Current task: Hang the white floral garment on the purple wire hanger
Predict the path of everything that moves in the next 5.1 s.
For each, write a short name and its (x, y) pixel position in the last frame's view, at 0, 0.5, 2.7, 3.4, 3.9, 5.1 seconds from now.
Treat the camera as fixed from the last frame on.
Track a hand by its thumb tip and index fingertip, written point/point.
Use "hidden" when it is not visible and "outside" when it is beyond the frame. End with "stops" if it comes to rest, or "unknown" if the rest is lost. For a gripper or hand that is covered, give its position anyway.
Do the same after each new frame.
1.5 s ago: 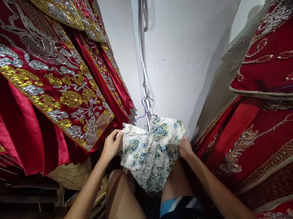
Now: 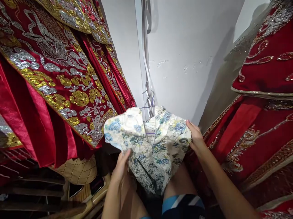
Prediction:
white floral garment: (149, 149) (149, 155) (158, 149) (165, 156) (158, 178) (153, 156)
purple wire hanger: (149, 118) (150, 124) (152, 124) (152, 124) (152, 124) (163, 119)
left hand: (129, 149)/(132, 145) (144, 166)/(140, 157) unknown
right hand: (187, 121)/(183, 124) (179, 152)/(178, 152) (156, 165)/(159, 175) (170, 148)/(165, 142) unknown

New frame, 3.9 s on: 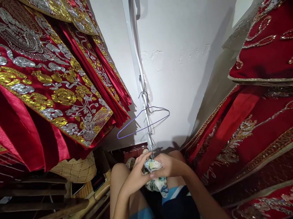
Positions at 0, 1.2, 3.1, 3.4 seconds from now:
white floral garment: (155, 173) (150, 152) (152, 147) (159, 140)
purple wire hanger: (145, 119) (157, 114) (149, 113) (161, 101)
left hand: (154, 173)/(153, 155) (123, 133)/(126, 134) (121, 130)/(122, 132) (128, 122)/(125, 111)

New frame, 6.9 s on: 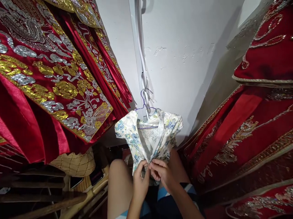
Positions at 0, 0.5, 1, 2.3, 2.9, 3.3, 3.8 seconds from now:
white floral garment: (149, 141) (142, 142) (146, 146) (152, 149) (159, 179) (154, 169) (142, 150)
left hand: (150, 166)/(151, 166) (150, 166)/(149, 172) (140, 125)/(139, 116) (126, 156)/(126, 156) (160, 161)/(163, 164) (150, 180)/(148, 184) (113, 148)/(118, 145)
right hand: (150, 163)/(150, 170) (145, 118)/(147, 123) (144, 121)/(145, 127) (152, 155)/(154, 162) (160, 152)/(149, 165) (158, 159)/(154, 159) (157, 128)/(157, 128)

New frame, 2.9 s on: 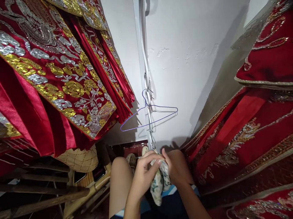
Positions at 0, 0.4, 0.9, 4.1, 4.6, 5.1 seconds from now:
white floral garment: (159, 176) (155, 167) (143, 149) (140, 157) (149, 147) (141, 143)
purple wire hanger: (148, 116) (148, 116) (148, 116) (153, 127) (150, 118) (148, 117)
left hand: (160, 160)/(164, 162) (150, 177)/(149, 182) (115, 146)/(120, 143) unknown
right hand: (160, 151)/(150, 163) (159, 157)/(155, 157) (158, 127)/(158, 128) (193, 129)/(188, 130) (191, 123)/(185, 123) (154, 156)/(154, 163)

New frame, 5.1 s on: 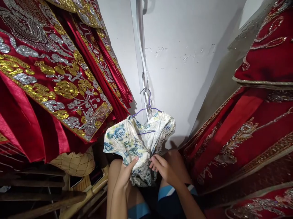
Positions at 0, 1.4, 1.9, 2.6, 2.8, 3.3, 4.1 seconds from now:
white floral garment: (140, 145) (150, 139) (149, 141) (147, 140) (147, 139) (146, 140) (152, 144)
purple wire hanger: (146, 118) (149, 111) stops
left hand: (138, 156)/(134, 149) (152, 162)/(153, 163) (152, 164)/(154, 165) (150, 164)/(152, 166) (150, 164)/(151, 166) (152, 164)/(154, 166) (148, 122)/(149, 115)
right hand: (153, 158)/(153, 165) (152, 159)/(153, 166) (152, 152)/(154, 159) (151, 133)/(151, 140) (151, 130)/(152, 136) (152, 117)/(151, 123) (153, 121)/(152, 126)

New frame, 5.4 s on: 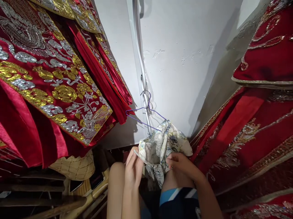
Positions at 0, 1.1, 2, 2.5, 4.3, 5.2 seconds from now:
white floral garment: (161, 152) (162, 175) (143, 159) (145, 152) (149, 143) hidden
purple wire hanger: (146, 117) (146, 117) (146, 117) (157, 115) (150, 106) hidden
left hand: (136, 150)/(138, 155) (161, 163)/(158, 151) (122, 161)/(126, 158) (123, 134)/(125, 133) (113, 124)/(119, 116) unknown
right hand: (166, 161)/(168, 167) (162, 154)/(155, 158) (156, 128)/(155, 130) (165, 133)/(168, 135) (192, 115)/(181, 111) unknown

